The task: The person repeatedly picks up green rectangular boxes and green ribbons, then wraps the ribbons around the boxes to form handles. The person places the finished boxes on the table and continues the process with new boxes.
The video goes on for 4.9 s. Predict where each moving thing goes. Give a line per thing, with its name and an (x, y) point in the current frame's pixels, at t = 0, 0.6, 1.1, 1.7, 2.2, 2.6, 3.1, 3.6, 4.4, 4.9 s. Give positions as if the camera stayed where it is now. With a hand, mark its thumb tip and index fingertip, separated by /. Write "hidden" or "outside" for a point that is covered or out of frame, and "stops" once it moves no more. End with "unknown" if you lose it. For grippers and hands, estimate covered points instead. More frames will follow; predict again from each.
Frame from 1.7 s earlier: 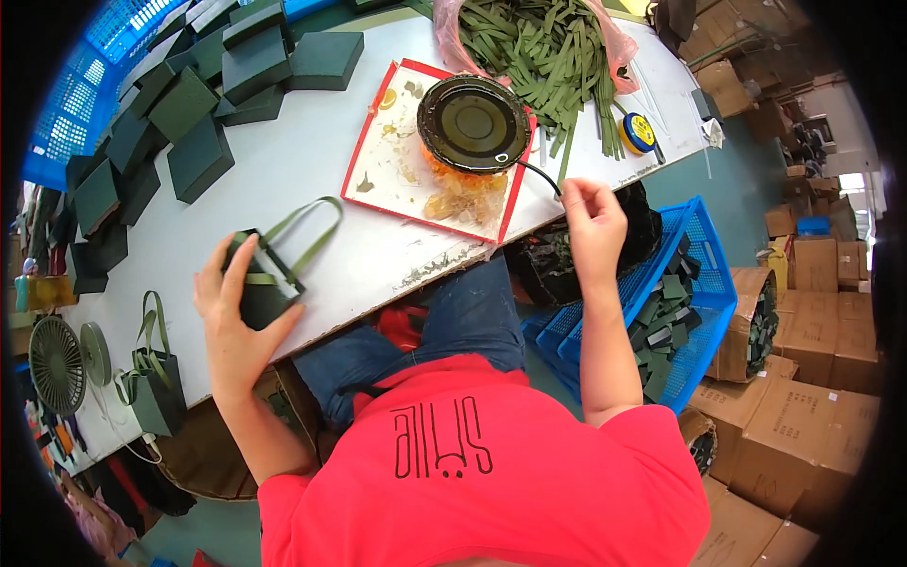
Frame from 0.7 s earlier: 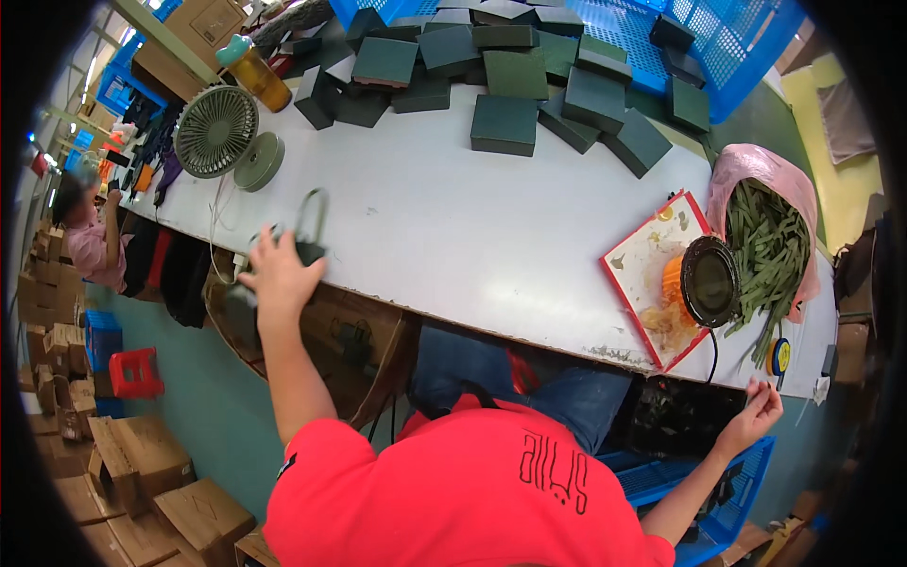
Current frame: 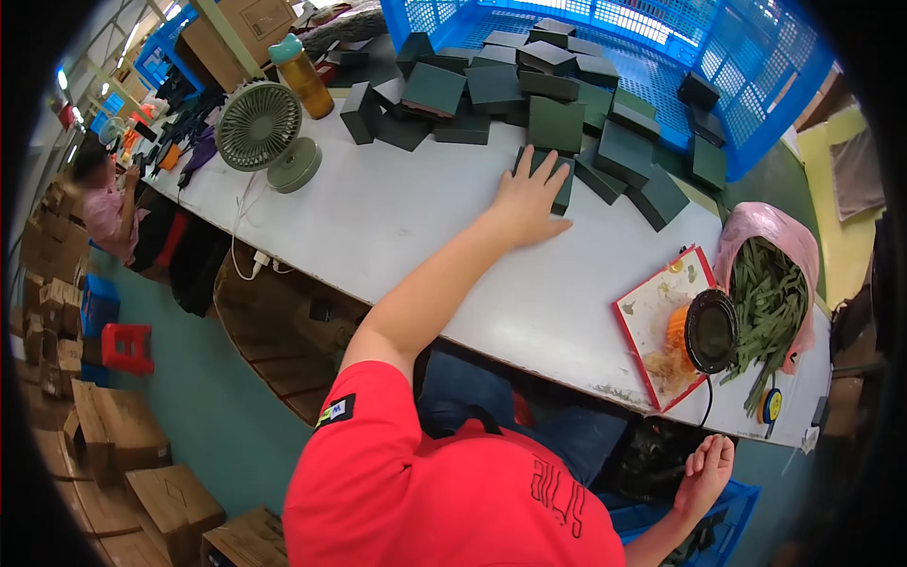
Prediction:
green rectangular box: (550, 181) (557, 303) (562, 311) (563, 313) (547, 290) (573, 317) (592, 369) (589, 383) (589, 369) (549, 345)
green ribbon: (740, 401) (699, 403) (703, 383) (700, 374) (702, 387) (688, 387) (591, 401) (602, 405) (617, 409) (615, 398)
left hand: (565, 226)/(564, 170) (544, 334)/(576, 266) (544, 341)/(581, 272) (544, 342)/(582, 273) (506, 327)/(561, 280) (554, 351)/(596, 285) (564, 402)/(635, 335) (558, 403)/(632, 355) (563, 399)/(626, 334) (523, 380)/(584, 311)
right hand: (721, 438)/(716, 440) (701, 404)/(694, 403) (708, 388)/(701, 383) (704, 373)/(696, 379) (706, 387)/(701, 391) (687, 392)/(682, 394) (590, 403)/(591, 414) (577, 409)/(579, 427) (630, 409)/(617, 391) (696, 414)/(690, 397)

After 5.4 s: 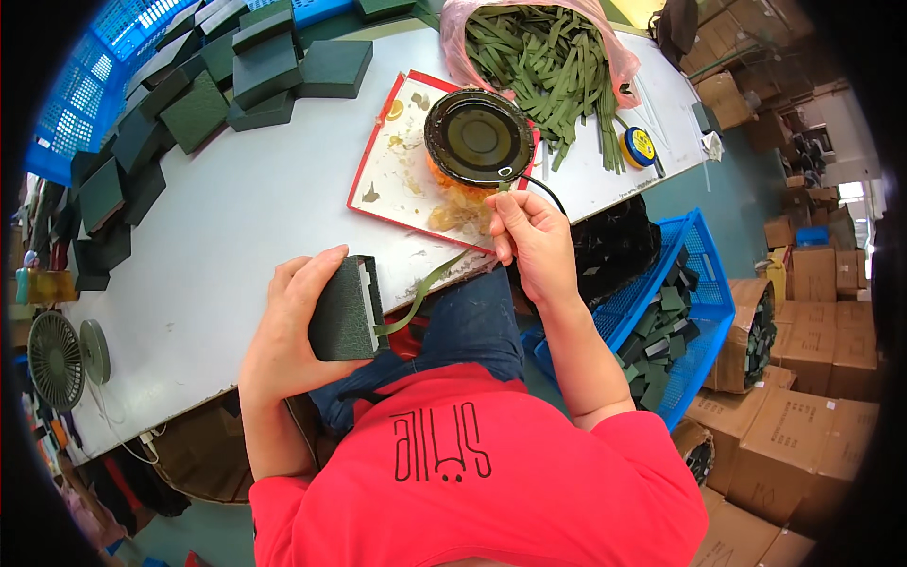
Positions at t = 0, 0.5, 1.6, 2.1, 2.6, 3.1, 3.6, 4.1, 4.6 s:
green rectangular box: (347, 309) (355, 311) (360, 314) (374, 332) (379, 338) (353, 317) (269, 292) (246, 285) (302, 279)
green ribbon: (432, 279) (433, 289) (432, 321) (434, 370) (420, 354) (431, 319) (257, 192) (203, 252) (303, 250)
left hand: (359, 352)/(343, 253) (365, 353)/(354, 256) (370, 355)/(362, 255) (375, 371)/(379, 265) (369, 370)/(397, 281) (354, 353)/(355, 257) (239, 278)/(231, 260) (241, 302)/(223, 320) (314, 323)/(307, 265)
right hand: (504, 195)/(487, 202) (506, 200)/(495, 206) (480, 239)/(478, 248) (414, 297)/(426, 305) (410, 307)/(432, 321) (464, 256)/(450, 251) (570, 167)/(565, 156) (571, 173)/(574, 168) (575, 163)/(576, 149)

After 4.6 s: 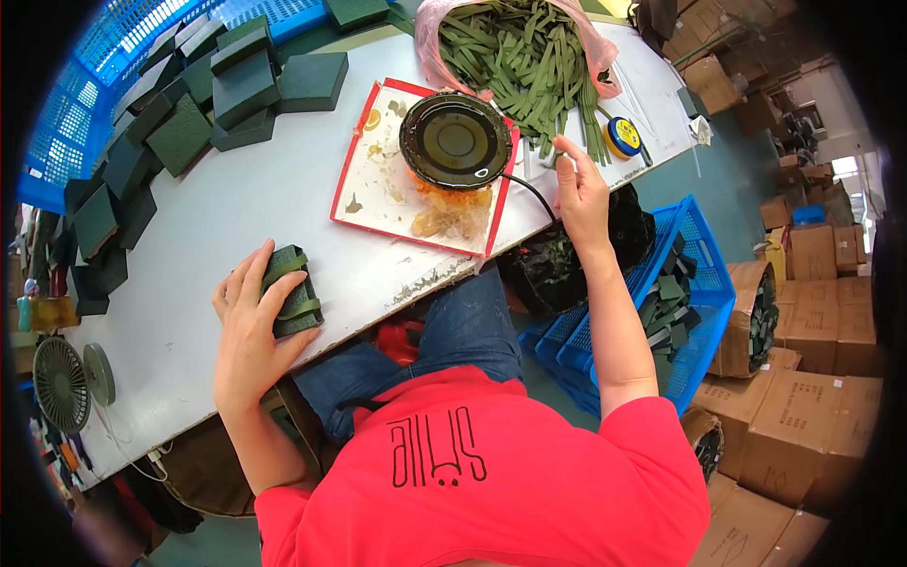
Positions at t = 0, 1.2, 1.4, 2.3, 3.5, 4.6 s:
green rectangular box: (292, 293) (313, 292) (313, 292) (343, 314) (332, 303) (327, 318)
green ribbon: (291, 265) (309, 301) (309, 300) (318, 326) (306, 320) (302, 334)
green ribbon: (554, 153) (486, 227) (485, 227) (386, 336) (392, 316) (428, 287)
left hand: (307, 336)/(296, 279) (326, 327)/(298, 255) (327, 324)/(291, 254) (367, 358)/(337, 265) (362, 347)/(323, 253) (350, 362)/(316, 272)
right hand: (557, 158)/(557, 144) (496, 185)/(492, 202) (490, 182)/(489, 200) (388, 340)/(405, 347) (402, 358)/(390, 369) (497, 202)/(488, 206)

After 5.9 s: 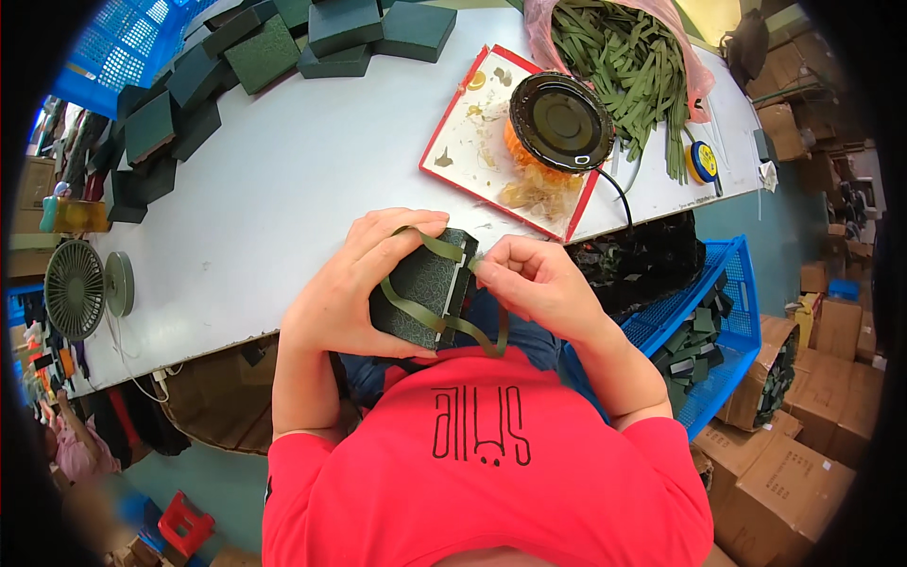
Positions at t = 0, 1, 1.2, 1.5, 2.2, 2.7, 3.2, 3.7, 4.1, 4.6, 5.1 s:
green rectangular box: (424, 289) (430, 297) (429, 297) (419, 287) (177, 309) (182, 327) stops
green rectangular box: (126, 197) (126, 197) (126, 197) (126, 197) (126, 197) (129, 200) (146, 188) (340, 191) (327, 191) (365, 228) (371, 243)
green ribbon: (497, 344) (505, 346) (477, 321) (491, 316) (187, 239) stops
green ribbon: hidden hidden hidden hidden (652, 154) (641, 177) (633, 149) (685, 148) (702, 185) (597, 183) (586, 178)
left hand: (428, 346)/(437, 235) (430, 346)/(448, 241) (427, 344)/(448, 240) (416, 333)/(429, 231) (193, 293)/(158, 272) (118, 170)/(100, 197) (157, 204)/(133, 186) (349, 247)/(338, 186) (336, 240)/(264, 167) (383, 286)/(408, 220) (374, 289)/(367, 208)
right hand: (482, 268)/(484, 282) (481, 259)/(476, 284) (481, 258)/(470, 280) (483, 262)/(473, 267) (638, 198)/(641, 192) (644, 186)/(645, 178) (634, 162)/(632, 156) (712, 131)/(707, 125) (699, 194)/(692, 174) (602, 189)/(592, 196) (591, 171)/(584, 184)

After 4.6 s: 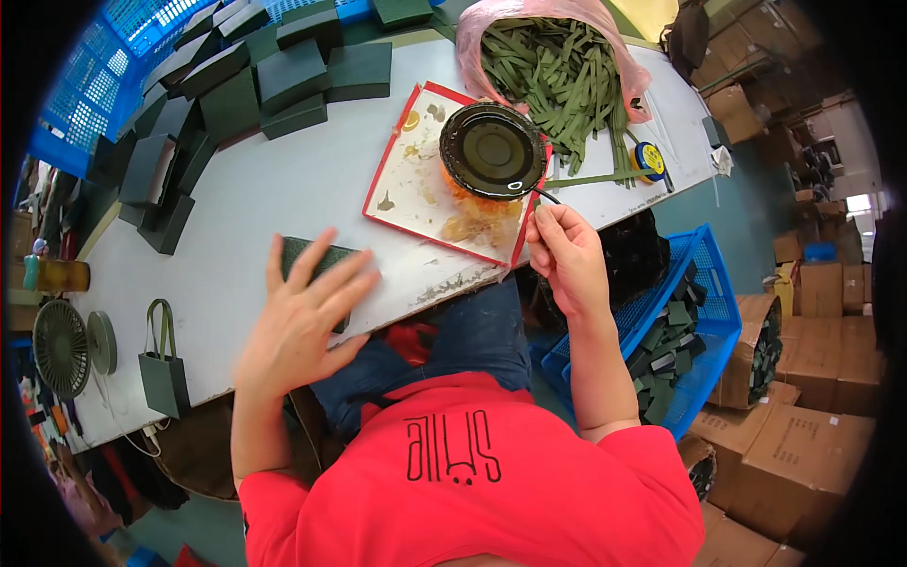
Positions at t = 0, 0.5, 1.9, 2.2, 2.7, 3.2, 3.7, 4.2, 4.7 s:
green rectangular box: (319, 279) (327, 292) (385, 308) (391, 317) (370, 294) (368, 305) (339, 308) (369, 304) (372, 305)
green ribbon: (536, 206) (526, 202) (418, 331) (421, 323) (426, 309) (453, 304) (443, 296) (450, 284) (452, 288)
left hand: (343, 331)/(356, 267) (337, 334)/(319, 259) (401, 351)/(394, 246) (401, 353)/(399, 252) (392, 335)/(371, 235) (388, 352)/(361, 247) (357, 352)/(325, 256) (383, 349)/(361, 247) (385, 349)/(367, 248)
right hand: (541, 211)/(533, 219) (529, 194)/(525, 207) (415, 337)/(433, 342) (416, 341)/(439, 350) (447, 316)/(439, 301) (510, 273)/(481, 259) (551, 239)/(532, 227) (526, 202)/(514, 213) (526, 202)/(521, 215)

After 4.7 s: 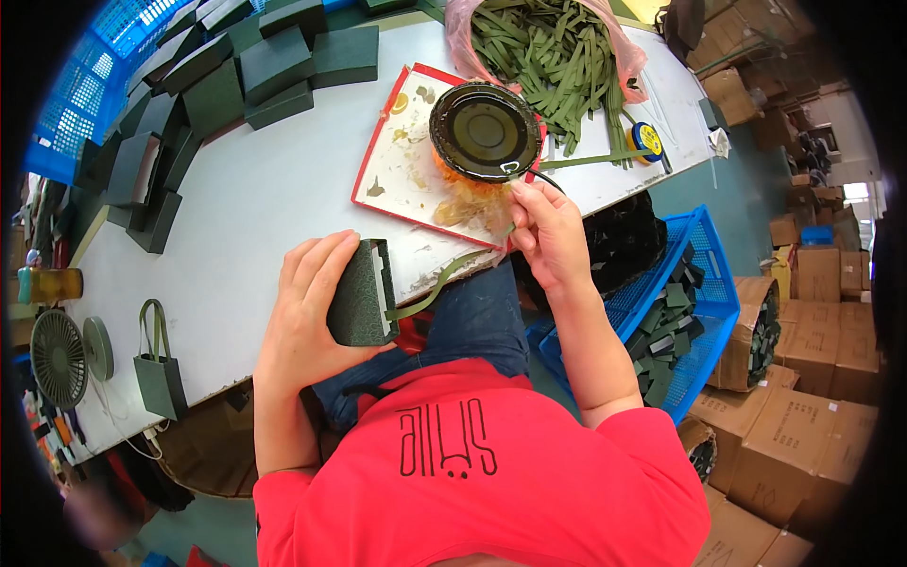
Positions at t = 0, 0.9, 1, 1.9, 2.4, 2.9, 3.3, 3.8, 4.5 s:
green rectangular box: (363, 295) (384, 321) (385, 322) (386, 322) (337, 285) (286, 271) (244, 277) (301, 286) (317, 279)
green ribbon: (446, 274) (445, 358) (444, 357) (465, 331) (429, 260) (242, 189) (267, 224) (306, 272) (305, 289)
green ribbon: (590, 160) (590, 160) (590, 160) (590, 160) (590, 160) (560, 161) (555, 164) (521, 182) (514, 209)
left hand: (379, 339)/(356, 236) (397, 364)/(386, 252) (396, 362)/(388, 254) (394, 362)/(397, 263) (355, 327)/(330, 235) (249, 269)/(243, 256) (280, 299)/(257, 314) (320, 312)/(306, 246) (337, 319)/(303, 228)
right hand: (520, 183)/(515, 197) (416, 290)/(430, 303) (416, 291)/(432, 306) (437, 282)/(434, 282) (532, 208)/(526, 203) (551, 165)/(556, 158) (560, 170)/(555, 161) (528, 177)/(523, 186) (520, 209)/(521, 218)

